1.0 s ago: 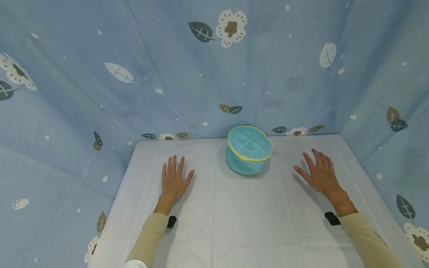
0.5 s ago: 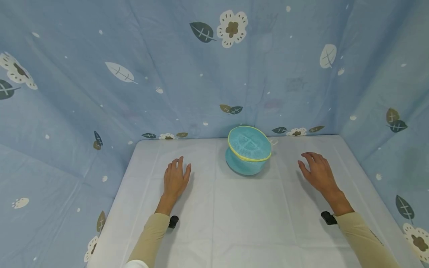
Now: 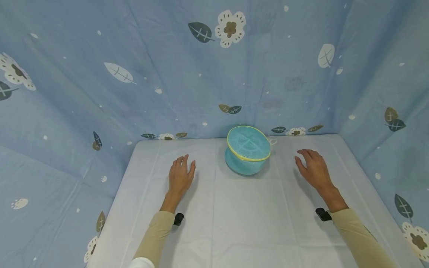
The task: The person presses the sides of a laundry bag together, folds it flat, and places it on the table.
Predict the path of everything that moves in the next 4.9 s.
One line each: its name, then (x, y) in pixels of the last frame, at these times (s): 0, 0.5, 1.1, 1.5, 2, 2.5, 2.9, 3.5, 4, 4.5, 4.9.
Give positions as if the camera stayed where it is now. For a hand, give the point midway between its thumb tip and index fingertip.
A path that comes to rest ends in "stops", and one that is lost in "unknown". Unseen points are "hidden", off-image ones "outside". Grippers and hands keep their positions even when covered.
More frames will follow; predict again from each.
turquoise mesh laundry bag with yellow trim: (248, 150) (248, 150) (248, 150) (248, 150) (248, 150) (247, 149) (248, 150) (250, 155) (250, 163) (251, 171) (250, 178)
left hand: (189, 160) (196, 156) (206, 150) (213, 145) (221, 142) (227, 143) (228, 147) (228, 153) (227, 161) (226, 170) (226, 177)
right hand: (298, 156) (293, 153) (285, 148) (278, 145) (272, 143) (269, 143) (268, 145) (270, 149) (272, 156) (273, 166) (274, 172)

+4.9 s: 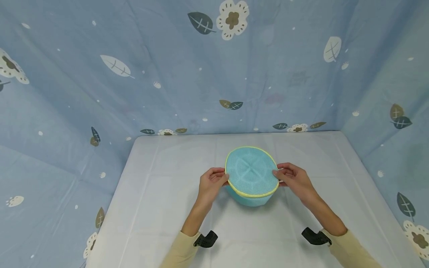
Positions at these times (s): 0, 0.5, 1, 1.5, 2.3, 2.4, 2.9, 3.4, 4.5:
turquoise mesh laundry bag with yellow trim: (251, 176) (251, 183) (250, 184) (249, 186) (246, 188) stops
left hand: (226, 174) (225, 181) (225, 183) (224, 185) (222, 188) (222, 188) (222, 190) (226, 188) (230, 192)
right hand: (275, 170) (274, 177) (273, 179) (271, 182) (266, 187) (266, 187) (264, 189) (262, 188) (254, 193)

